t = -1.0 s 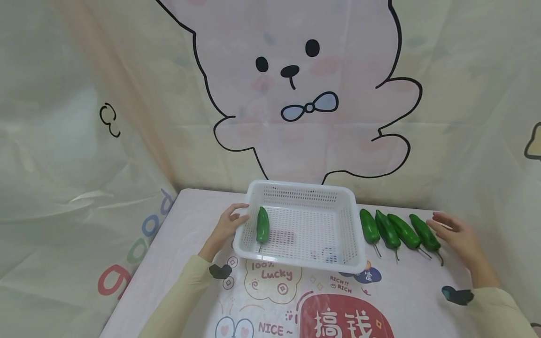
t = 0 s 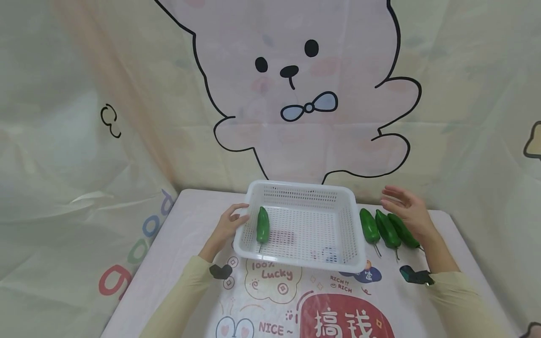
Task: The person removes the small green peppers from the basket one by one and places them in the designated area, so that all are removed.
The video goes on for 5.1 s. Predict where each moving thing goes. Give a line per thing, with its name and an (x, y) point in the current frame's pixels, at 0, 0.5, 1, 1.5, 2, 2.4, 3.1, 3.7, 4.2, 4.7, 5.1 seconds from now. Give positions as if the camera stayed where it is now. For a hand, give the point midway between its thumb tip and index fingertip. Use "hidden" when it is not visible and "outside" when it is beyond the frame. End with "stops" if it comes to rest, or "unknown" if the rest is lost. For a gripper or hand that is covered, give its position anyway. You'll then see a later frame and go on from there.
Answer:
right hand: (389, 196) (356, 184) (330, 180) (313, 183) (298, 187) (289, 193) (272, 202) (266, 211) (262, 215) stops

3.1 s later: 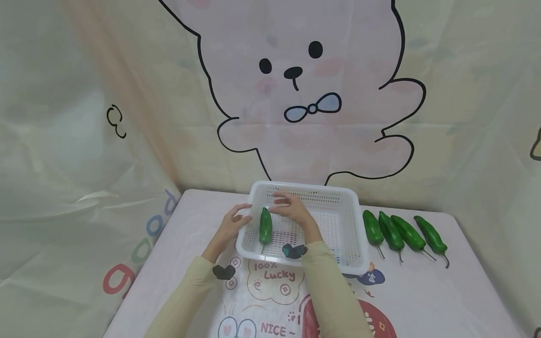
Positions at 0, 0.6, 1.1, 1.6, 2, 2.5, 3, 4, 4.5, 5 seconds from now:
small green pepper: (265, 227) (265, 227) (265, 227) (265, 228) (265, 227) (268, 223) (273, 209) (296, 201) (323, 200) (353, 206)
right hand: (275, 202) (269, 211) (265, 216) (264, 215) (265, 214) (269, 209) (278, 193) (302, 185) (330, 184) (362, 190)

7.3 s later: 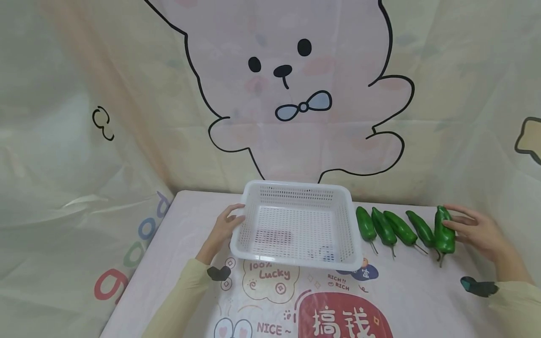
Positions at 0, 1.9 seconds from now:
right hand: (448, 216) (443, 226)

